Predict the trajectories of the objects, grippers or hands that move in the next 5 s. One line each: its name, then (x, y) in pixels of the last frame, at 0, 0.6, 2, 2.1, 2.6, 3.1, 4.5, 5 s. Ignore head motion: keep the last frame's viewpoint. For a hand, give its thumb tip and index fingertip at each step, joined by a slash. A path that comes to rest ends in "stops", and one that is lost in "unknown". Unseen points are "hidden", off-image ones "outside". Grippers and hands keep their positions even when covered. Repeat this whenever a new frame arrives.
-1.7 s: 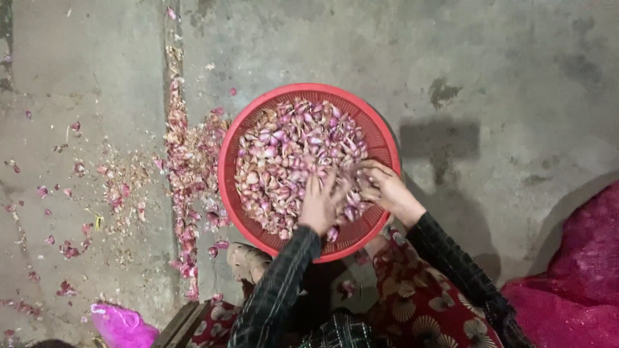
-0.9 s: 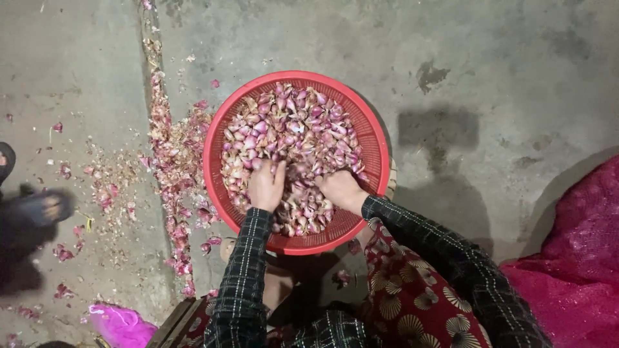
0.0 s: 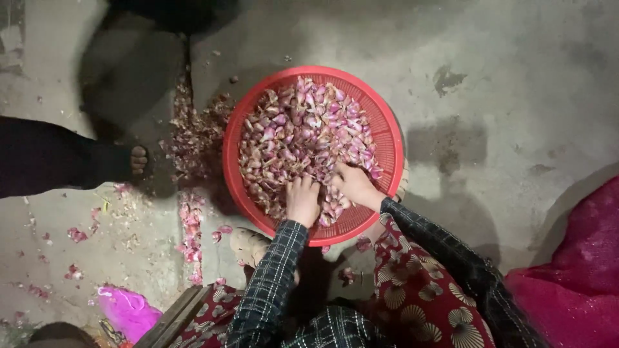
pile of purple shallots: (307, 147) (302, 149) (300, 150) (299, 151) (318, 142) (305, 134) (309, 133) (319, 123)
left hand: (318, 198)/(315, 190) (300, 186)/(304, 181) (321, 193)/(322, 184) (325, 192)/(325, 184) (278, 184)/(274, 177) (303, 175)/(296, 174) (297, 136)/(294, 129) (343, 161)/(342, 151)
right hand: (333, 178)/(335, 173) (348, 163)/(341, 155) (321, 192)/(321, 180) (324, 189)/(325, 182) (355, 160)/(358, 151) (341, 163)/(334, 164) (375, 162)/(375, 147) (345, 157)/(341, 150)

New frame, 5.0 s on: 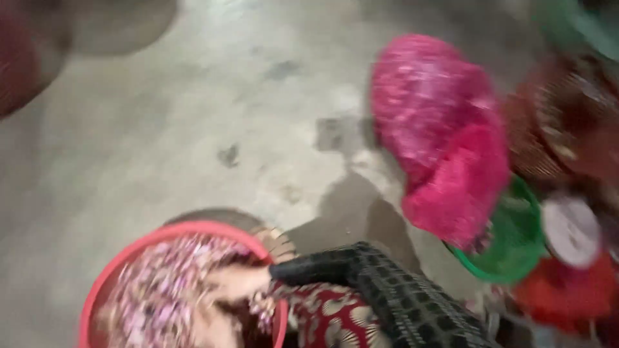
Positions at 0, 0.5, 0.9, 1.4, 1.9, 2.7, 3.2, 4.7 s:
pile of purple shallots: (174, 290) (175, 330) (176, 323) (185, 329) (195, 331) (197, 339) (204, 328) (202, 338)
left hand: (232, 284)/(224, 278) (212, 314)/(208, 307) (206, 311)/(202, 308) (161, 292)/(127, 289) (230, 328)/(209, 323) (181, 292)/(157, 286) (202, 299)/(174, 299) (231, 315)/(217, 312)
right hand: (211, 295)/(208, 289) (211, 294)/(210, 296) (211, 303)/(215, 297) (215, 293)/(213, 287) (180, 286)/(177, 286) (180, 277)/(186, 280) (142, 266)/(160, 267) (183, 284)/(184, 284)

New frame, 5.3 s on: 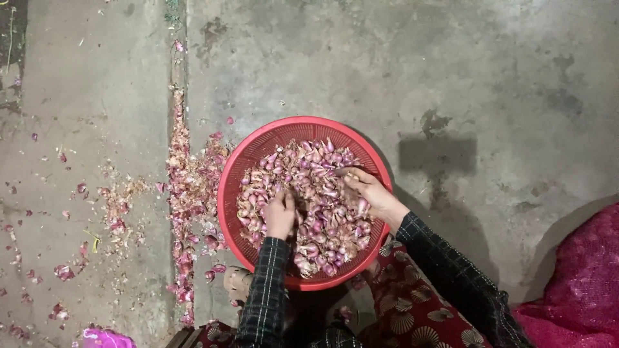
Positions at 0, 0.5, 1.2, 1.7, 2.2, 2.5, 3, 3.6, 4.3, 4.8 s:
left hand: (293, 197)/(293, 197) (304, 185)/(301, 175) (327, 231)/(325, 219) (285, 194)/(279, 194) (261, 189)/(265, 186) (256, 191)/(274, 197) (289, 206)/(293, 193) (284, 204)/(303, 196) (320, 226)/(321, 212) (306, 217)/(309, 219)
right hand: (342, 178)/(336, 170) (340, 177)/(343, 164) (345, 197)/(346, 174) (330, 207)/(335, 202) (310, 217)/(310, 196) (310, 210)/(318, 207) (331, 204)/(324, 206) (308, 237)/(309, 225) (328, 214)/(326, 219) (331, 221)/(328, 214)

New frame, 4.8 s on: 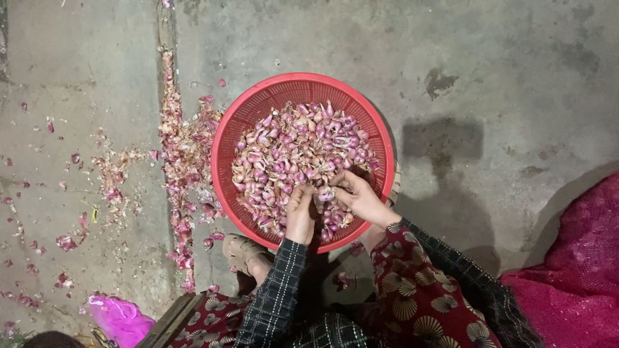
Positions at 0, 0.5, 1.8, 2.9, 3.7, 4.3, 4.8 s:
left hand: (308, 187)/(311, 188) (325, 197)/(325, 198) (285, 185)/(283, 185) (253, 179)/(248, 182) (326, 177)/(329, 160) (299, 158)/(298, 147) (278, 175)/(278, 175)
right hand: (334, 190)/(331, 183) (331, 193)/(325, 190) (311, 178)/(302, 166) (349, 160)/(344, 153) (361, 151)/(365, 163) (371, 159)/(365, 155) (379, 153)/(368, 157)

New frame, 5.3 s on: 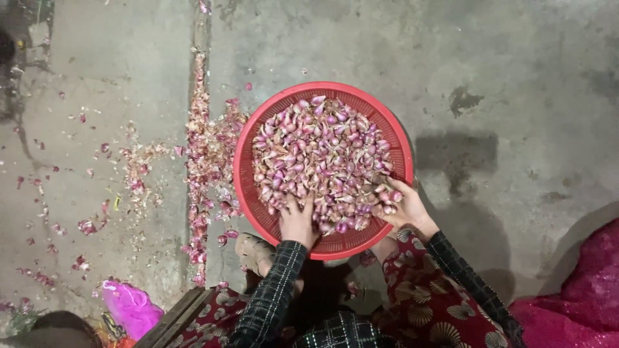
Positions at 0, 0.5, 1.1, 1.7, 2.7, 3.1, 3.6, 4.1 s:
handful of shallots: (388, 198) (392, 203) hidden hidden hidden hidden (381, 169) outside
left hand: (320, 230)/(311, 193) (323, 173)/(318, 175) (294, 175)/(292, 186) (334, 220)/(328, 203) (319, 175)/(317, 162) (347, 185)/(348, 183) (307, 179)/(308, 172) (318, 188)/(317, 176)
right hand: (386, 169)/(373, 183) (388, 175)/(386, 191) (348, 211)/(342, 208) (335, 201)/(338, 203) (358, 180)/(356, 182) (350, 166)/(347, 176) (391, 141)/(388, 157) outside

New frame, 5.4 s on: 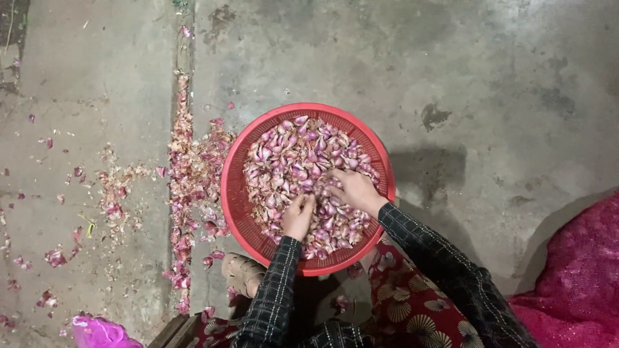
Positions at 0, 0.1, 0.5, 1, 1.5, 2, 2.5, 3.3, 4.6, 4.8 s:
pile of purple shallots: (309, 184) (309, 184) (305, 181) (322, 174) (308, 181) (309, 176) (310, 175) (316, 174) stops
left hand: (316, 197)/(316, 202) (305, 198)/(308, 211) (287, 162)/(279, 155) (305, 163)/(281, 138) (297, 195)/(286, 171) (288, 206)/(285, 193) (279, 170)/(280, 173) (310, 247)/(297, 205) (310, 205)/(305, 204) (311, 206)/(303, 202)
right hand: (332, 189)/(330, 178) (330, 192)/(331, 185) (325, 198)/(328, 183) (339, 180)/(328, 178) (351, 169)/(348, 161) (328, 178)/(326, 177) (331, 203)/(329, 196) (327, 253)/(317, 260) (331, 185)/(332, 178) (330, 188)/(336, 190)

